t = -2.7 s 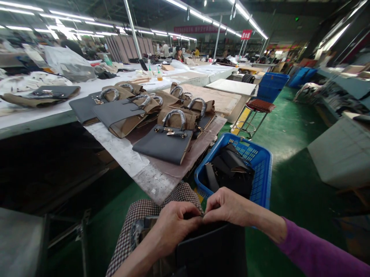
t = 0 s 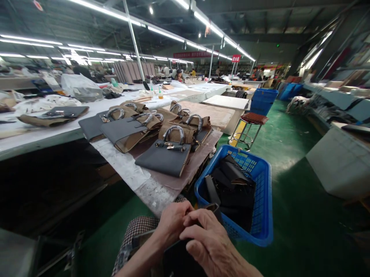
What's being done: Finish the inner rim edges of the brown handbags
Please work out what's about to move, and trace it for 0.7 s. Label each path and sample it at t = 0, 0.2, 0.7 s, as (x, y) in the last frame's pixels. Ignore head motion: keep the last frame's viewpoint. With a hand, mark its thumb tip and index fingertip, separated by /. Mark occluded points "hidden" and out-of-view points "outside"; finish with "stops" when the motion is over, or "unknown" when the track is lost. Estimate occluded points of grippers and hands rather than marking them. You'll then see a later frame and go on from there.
brown and dark gray handbag: (180, 255) (180, 253) (199, 236)
left hand: (191, 216)/(192, 221) (191, 208)/(192, 213) (189, 203)/(191, 207)
right hand: (188, 251)/(180, 242) (199, 212)/(202, 232) (256, 194)/(258, 227)

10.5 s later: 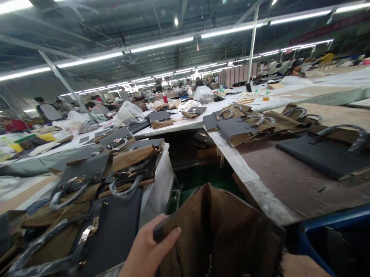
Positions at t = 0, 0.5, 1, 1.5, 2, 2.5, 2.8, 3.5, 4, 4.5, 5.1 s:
brown and dark gray handbag: (214, 239) (214, 238) (196, 252) (186, 257) (183, 256) (184, 254) (188, 253) (189, 249) (189, 250) (187, 252) (190, 262)

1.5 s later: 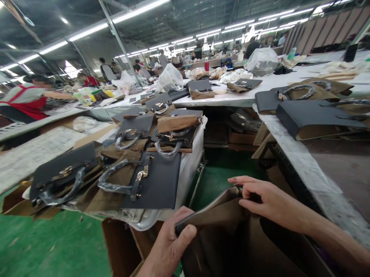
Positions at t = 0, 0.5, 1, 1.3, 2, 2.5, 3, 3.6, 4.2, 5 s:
brown and dark gray handbag: (243, 242) (237, 239) (240, 238) (244, 239) (244, 235) (242, 234) (242, 237) (240, 245) (248, 244) (248, 243)
left hand: (197, 223)/(200, 232) (195, 225)/(195, 225) (191, 223)/(196, 229) (192, 222)/(193, 228) unknown
right hand: (243, 201)/(253, 206) (237, 198)/(248, 203) (238, 200)/(250, 205) (241, 203)/(251, 207) (241, 197)/(252, 202) (238, 195)/(250, 200) (236, 193)/(246, 201) (235, 193)/(240, 200) (242, 207)/(250, 212) (241, 202)/(250, 211)

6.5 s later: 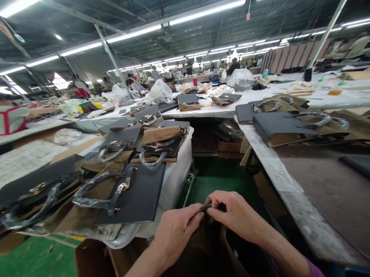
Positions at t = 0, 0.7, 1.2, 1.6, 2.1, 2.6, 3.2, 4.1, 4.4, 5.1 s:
brown and dark gray handbag: (213, 248) (213, 251) (212, 246) (239, 261) outside outside outside outside outside outside
left hand: (200, 214)/(204, 220) (201, 206)/(202, 214) (202, 201)/(198, 207) (205, 208)/(205, 212) (236, 235)/(248, 227) (262, 244)/(260, 243) (265, 241)/(259, 241) (258, 232)/(255, 234) (257, 235)/(252, 236) (258, 237)/(257, 242)

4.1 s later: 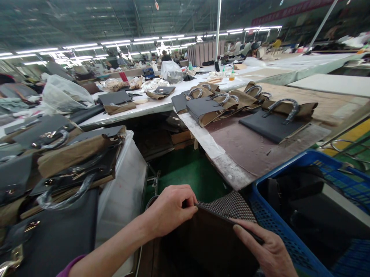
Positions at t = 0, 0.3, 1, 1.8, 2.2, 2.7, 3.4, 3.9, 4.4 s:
brown and dark gray handbag: (199, 246) (197, 251) (196, 254) (184, 251) (178, 254) (177, 258) (182, 256) (172, 244) (170, 231)
left hand: (194, 209)/(191, 213) (193, 212)/(188, 216) (194, 213)/(194, 218) (177, 218)/(175, 222) (173, 217)/(169, 222) (171, 223)/(164, 229) (174, 219)/(170, 225) (153, 223)/(155, 204) (147, 213)/(154, 209)
right hand: (236, 229)/(229, 223) (236, 232)/(229, 235) (242, 232)/(245, 251) (199, 218)/(191, 219) (193, 225)/(180, 217) (192, 224)/(181, 220) (194, 228)/(184, 225) (176, 215)/(171, 220) (175, 203)/(168, 210)

